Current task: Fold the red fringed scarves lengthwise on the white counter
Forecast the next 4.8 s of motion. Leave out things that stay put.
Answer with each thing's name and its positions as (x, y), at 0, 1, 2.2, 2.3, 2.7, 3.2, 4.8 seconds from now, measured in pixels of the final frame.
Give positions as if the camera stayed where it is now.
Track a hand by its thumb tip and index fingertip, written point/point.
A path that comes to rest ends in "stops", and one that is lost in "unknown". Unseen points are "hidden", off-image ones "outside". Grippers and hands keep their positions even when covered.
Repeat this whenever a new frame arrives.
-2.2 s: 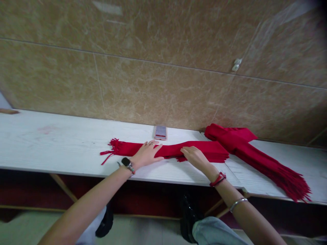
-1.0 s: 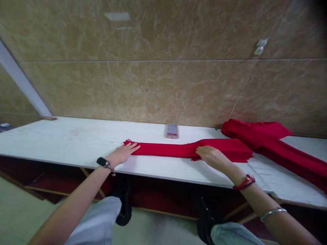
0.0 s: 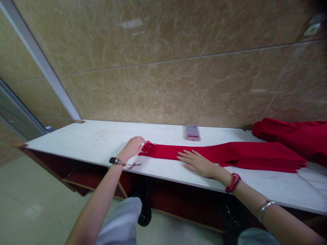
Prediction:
red fringed scarf bundle: (217, 154) (220, 155) (210, 151) (207, 151) (207, 150) (207, 151) (253, 151)
left hand: (141, 146)/(147, 146) (134, 145)/(134, 146) (171, 144)/(175, 144) (185, 144)/(188, 142) (202, 149)/(197, 149) (202, 147)/(197, 148) unknown
right hand: (184, 166)/(177, 158) (184, 166)/(177, 158) (209, 160)/(199, 155) (209, 160)/(201, 156) (208, 157)/(204, 157) (203, 157)/(201, 158) (309, 146)/(288, 132)

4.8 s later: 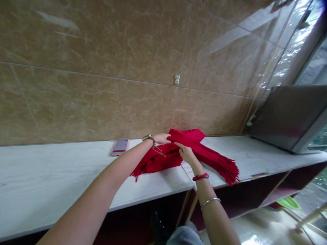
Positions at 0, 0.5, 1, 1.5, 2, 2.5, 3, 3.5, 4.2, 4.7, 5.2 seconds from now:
red fringed scarf bundle: (159, 159) (160, 157) (160, 157) (160, 158) (160, 157) (159, 157) (158, 159) (159, 160) (112, 166) (95, 163) (100, 164)
right hand: (181, 149)/(174, 141) (180, 150)/(174, 144) (180, 145)/(173, 139) (183, 151)/(175, 146) (181, 143)/(175, 137) (181, 154)/(171, 149) (178, 154)/(168, 149) (180, 157)/(172, 150) (131, 171)/(127, 151) (108, 172)/(115, 158) (109, 173)/(102, 165)

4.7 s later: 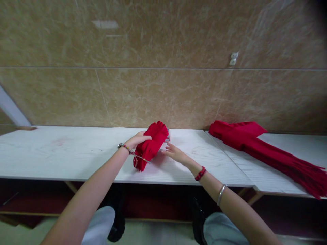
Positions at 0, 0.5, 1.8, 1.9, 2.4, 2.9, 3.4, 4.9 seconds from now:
red fringed scarf bundle: (151, 143) (156, 145) (150, 151) (148, 151) (148, 151) (149, 151) (150, 152) (150, 154)
left hand: (153, 139)/(155, 135) (160, 136)/(160, 134) (158, 158)/(165, 145) (169, 159)/(175, 151) (175, 160)/(175, 160) (168, 159)/(170, 159) (166, 160)/(168, 160) (157, 173)/(164, 163)
right hand: (161, 152)/(164, 141) (163, 153)/(157, 146) (184, 163)/(178, 156) (187, 159)/(183, 155) (201, 150)/(196, 151) (185, 159)/(181, 160) (185, 158)/(181, 160) (175, 159)/(171, 150)

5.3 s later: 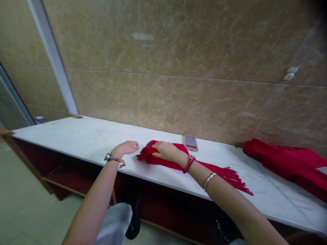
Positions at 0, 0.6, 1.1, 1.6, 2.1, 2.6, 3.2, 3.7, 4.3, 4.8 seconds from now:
red fringed scarf bundle: (181, 161) (179, 152) (192, 160) (188, 159) (188, 158) (186, 159) (186, 159) (186, 159) (185, 159) (187, 159)
left hand: (138, 147)/(138, 147) (154, 139)/(154, 138) (183, 156)/(183, 149) (192, 159)/(194, 161) (189, 159)/(190, 163) (191, 160)/(193, 161) (190, 153)/(192, 156) (189, 162)/(190, 166) (198, 174)/(206, 172) (199, 178)/(206, 174)
right hand: (155, 153)/(154, 151) (194, 135)/(195, 134) (238, 170)/(242, 169) (226, 168)/(222, 169) (230, 174)/(226, 176) (221, 172)/(217, 173) (218, 168)/(215, 169) (221, 176)/(217, 177) (228, 178)/(222, 179) unknown

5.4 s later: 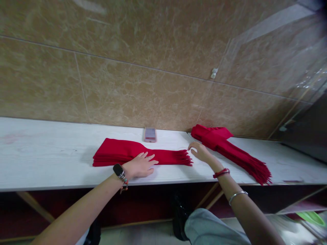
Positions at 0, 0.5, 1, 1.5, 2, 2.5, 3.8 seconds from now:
red fringed scarf bundle: (142, 154) (143, 154) (147, 155) (155, 156) (161, 156) (161, 156) (150, 155)
left hand: (153, 170)/(158, 163) (154, 170)/(158, 163) (108, 156)/(110, 141) (111, 160)/(111, 141) (109, 157)/(113, 144) (114, 155)/(117, 152) (38, 143)/(36, 143)
right hand: (192, 152)/(187, 153) (197, 154)/(194, 156) (151, 162)/(148, 152) (158, 161)/(154, 153) (163, 160)/(159, 153) (163, 160)/(159, 152) (175, 157)/(171, 150)

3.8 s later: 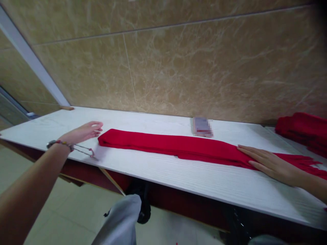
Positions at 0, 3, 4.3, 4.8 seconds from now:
red fringed scarf bundle: (202, 150) (191, 146) (185, 147) (177, 146)
right hand: (248, 161)/(237, 148) (192, 148)/(186, 133) (192, 152)/(187, 136) (182, 155)/(175, 140)

